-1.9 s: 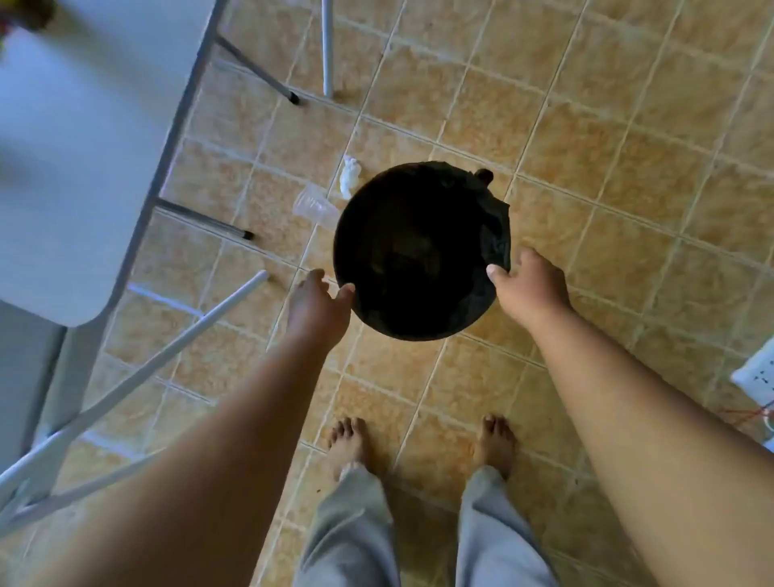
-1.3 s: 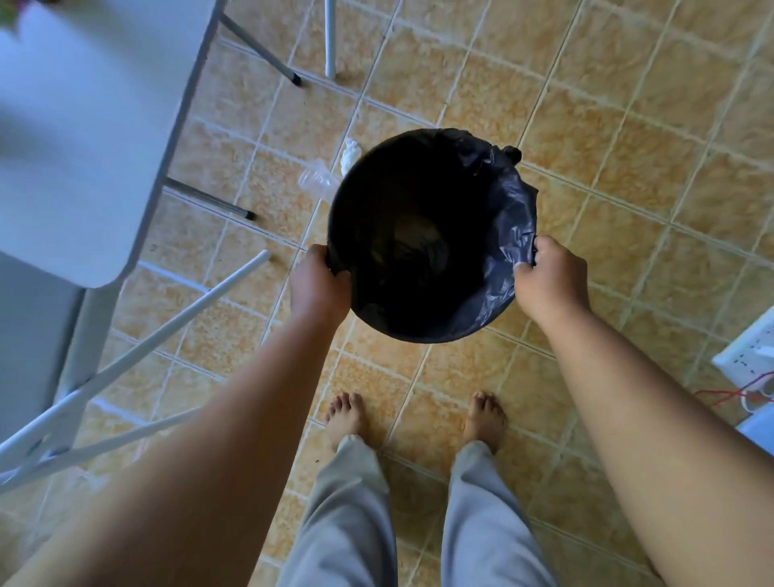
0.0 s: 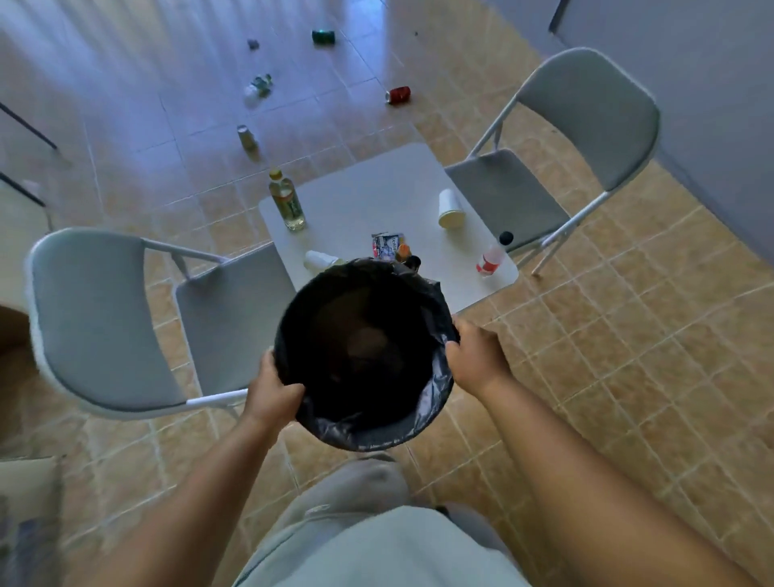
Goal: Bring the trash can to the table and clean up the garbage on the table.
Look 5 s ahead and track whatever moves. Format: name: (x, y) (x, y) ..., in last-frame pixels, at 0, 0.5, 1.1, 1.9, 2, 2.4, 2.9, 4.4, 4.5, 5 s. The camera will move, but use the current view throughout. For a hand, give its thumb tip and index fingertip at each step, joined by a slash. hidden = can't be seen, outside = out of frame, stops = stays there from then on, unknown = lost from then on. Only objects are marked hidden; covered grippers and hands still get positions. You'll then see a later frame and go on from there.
black-lined trash can: (365, 355) (345, 310) (366, 314) (369, 299) (368, 301) (370, 301) (370, 306) (369, 303) stops
small brown bottle with yellow label: (403, 254) (403, 254) (400, 250) (369, 237) (363, 283) (378, 332) (368, 305) (368, 305) (368, 305) hidden
printed snack packet: (386, 246) (386, 246) (386, 246) (386, 246) (386, 246) (386, 246) (386, 246) (351, 276) (355, 307) (369, 316)
left hand: (302, 390)/(291, 356) (307, 364)/(289, 342) (356, 371)/(331, 362) (341, 342)/(296, 338) (338, 349)/(294, 339) (335, 367)/(294, 342) (348, 343)/(307, 334) (348, 340)/(304, 333) (349, 341)/(304, 331) (334, 324)/(297, 308)
right hand: (457, 343)/(446, 337) (402, 265)/(391, 264) (411, 252)/(401, 252) (383, 219)/(377, 205) (365, 268)/(361, 258) (360, 313)/(364, 318) (350, 262)/(340, 259) (376, 269)/(354, 262) (375, 300)/(352, 293) (348, 275)/(334, 268)

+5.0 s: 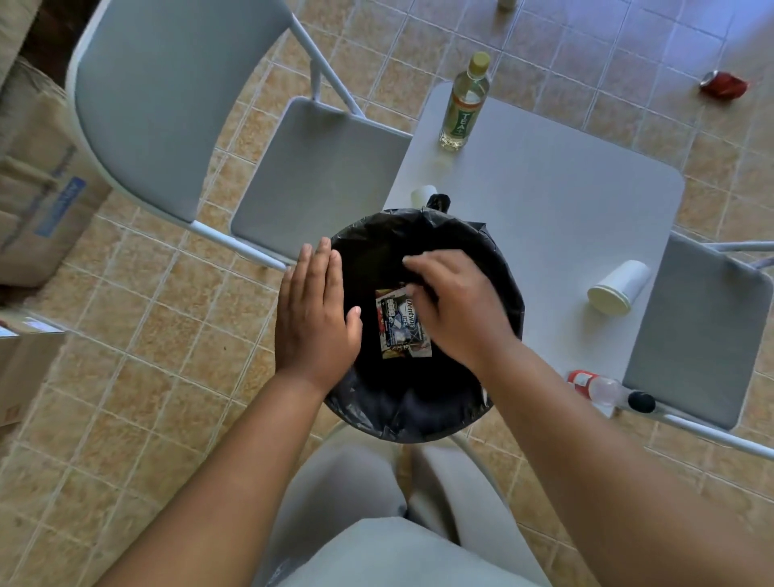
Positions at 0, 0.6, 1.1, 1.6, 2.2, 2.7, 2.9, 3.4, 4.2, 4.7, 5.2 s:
black-lined trash can: (417, 324) (419, 324) (414, 325) (413, 322) (415, 327) (434, 316) (433, 316) (433, 315) (493, 322) (556, 342) (556, 342)
white paper cup: (423, 196) (423, 196) (442, 183) (420, 281) (462, 341) stops
green tea bottle with yellow cap: (463, 104) (463, 104) (463, 104) (463, 104) (463, 104) (462, 113) (470, 119) (491, 225) (572, 315) stops
clear bottle with red label and black cap: (607, 391) (607, 391) (607, 391) (607, 391) (607, 391) (607, 391) (607, 391) (607, 391) (607, 391) (629, 404) outside
left hand: (352, 310)/(332, 255) (359, 297)/(335, 239) (359, 300)/(336, 240) (356, 294)/(338, 241) (367, 296)/(347, 239) (384, 279)/(368, 221) (382, 281)/(367, 222) (357, 283)/(370, 224) (423, 303)/(429, 245) (499, 320)/(497, 261) (500, 320)/(496, 262)
right hand: (414, 282)/(410, 256) (437, 220)/(453, 225) (449, 197)/(462, 207) (427, 318)/(445, 280) (460, 94)/(471, 71) (472, 75)/(478, 53) (489, 103)/(494, 82) (580, 159)/(607, 147) (574, 298)/(576, 281) (627, 407)/(622, 401) outside

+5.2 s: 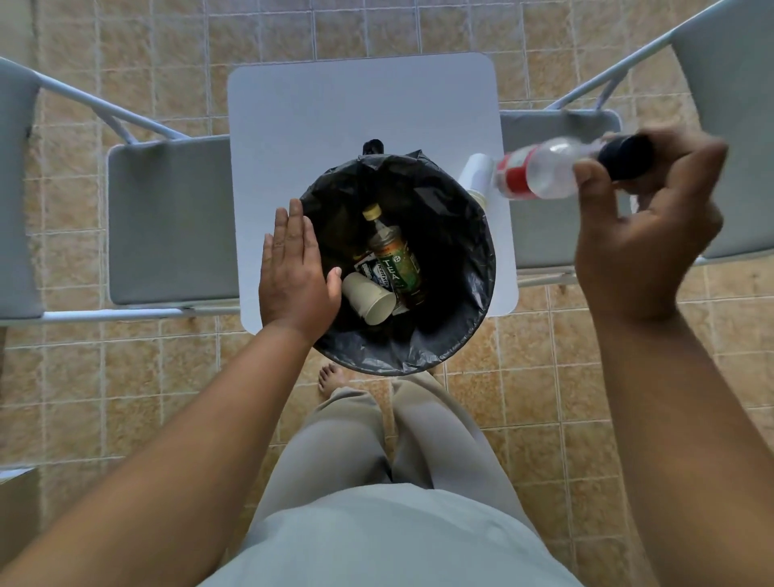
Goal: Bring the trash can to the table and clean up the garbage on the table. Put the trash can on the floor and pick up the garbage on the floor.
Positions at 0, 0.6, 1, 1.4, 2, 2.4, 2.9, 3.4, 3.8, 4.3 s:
black-lined trash can: (392, 264) (390, 263) (391, 265) (392, 263) (393, 264) (393, 261) (391, 261) (419, 333) (438, 501) (412, 463)
clear bottle with red label and black cap: (562, 167) (388, 291) stops
stacked white paper cups: (475, 179) (475, 179) (475, 179) (474, 171) (438, 179) (353, 274) (366, 278) stops
left hand: (334, 268)/(301, 220) (336, 262)/(299, 219) (335, 262)/(298, 218) (335, 258)/(297, 218) (335, 256)/(300, 217) (330, 250)/(301, 216) (293, 254)/(290, 204) (315, 295)/(336, 257) (370, 443)/(393, 413) (381, 416)/(400, 400)
right hand: (592, 153)/(641, 141) (359, 247)/(372, 214) (485, 162)/(488, 153) (459, 188)/(466, 165) (485, 154)/(471, 131) (382, 283)/(365, 240) (487, 283)/(504, 259) (512, 395)/(520, 374) (501, 567)/(514, 551) (442, 505)/(450, 499)

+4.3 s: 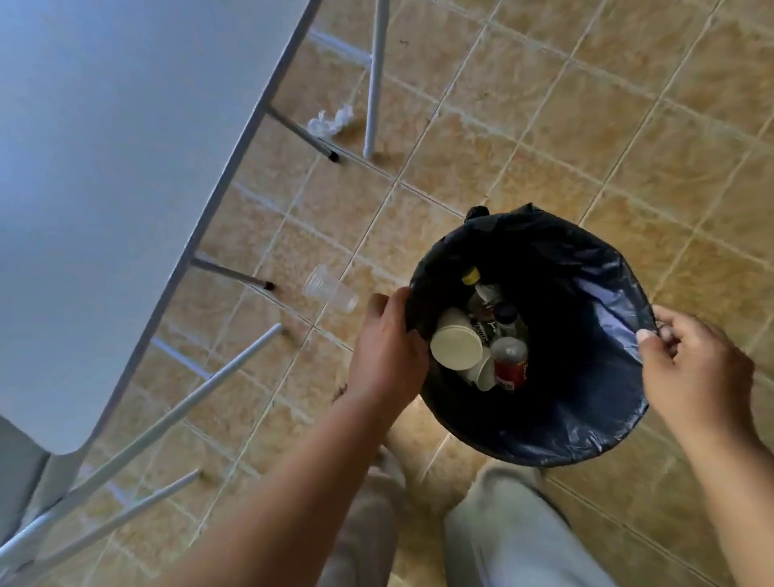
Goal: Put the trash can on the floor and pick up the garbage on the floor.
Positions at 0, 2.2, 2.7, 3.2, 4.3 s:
black-lined trash can: (530, 335) hidden (461, 222) (428, 242) (433, 241)
clear plastic cup: (330, 289) hidden (343, 287) (328, 273) (487, 238)

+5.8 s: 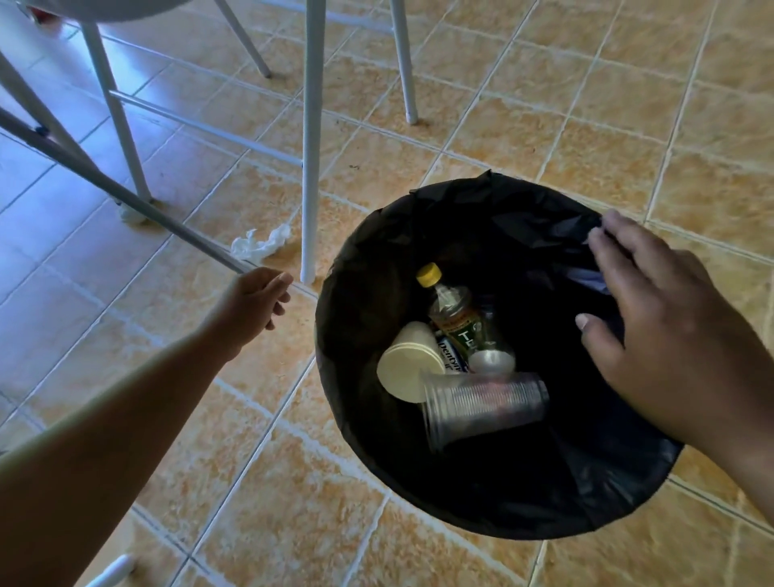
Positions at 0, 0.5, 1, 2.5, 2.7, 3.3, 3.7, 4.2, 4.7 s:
black-lined trash can: (498, 355) (493, 364) (487, 361) (499, 348) (506, 329) hidden hidden hidden hidden
crumpled white tissue: (260, 244) (265, 234) (269, 224) (471, 339) stops
right hand: (586, 320)/(604, 235) (585, 325)/(596, 240) (582, 325)/(595, 242) (651, 289)/(641, 249) (675, 273)/(665, 224) unknown

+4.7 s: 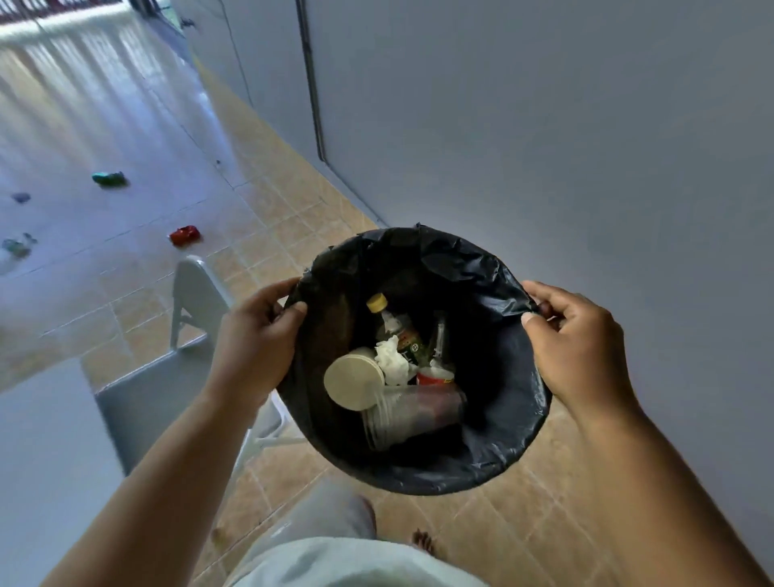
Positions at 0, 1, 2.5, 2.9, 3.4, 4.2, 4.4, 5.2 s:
black-lined trash can: (414, 359) (237, 104) outside outside outside outside outside (45, 167)
left hand: (303, 302)/(308, 280) (156, 112)/(143, 98) outside outside outside outside outside (38, 178)/(25, 183)
right hand: (528, 318)/(523, 285) (266, 57)/(251, 45) outside outside outside outside outside (25, 152)/(13, 157)

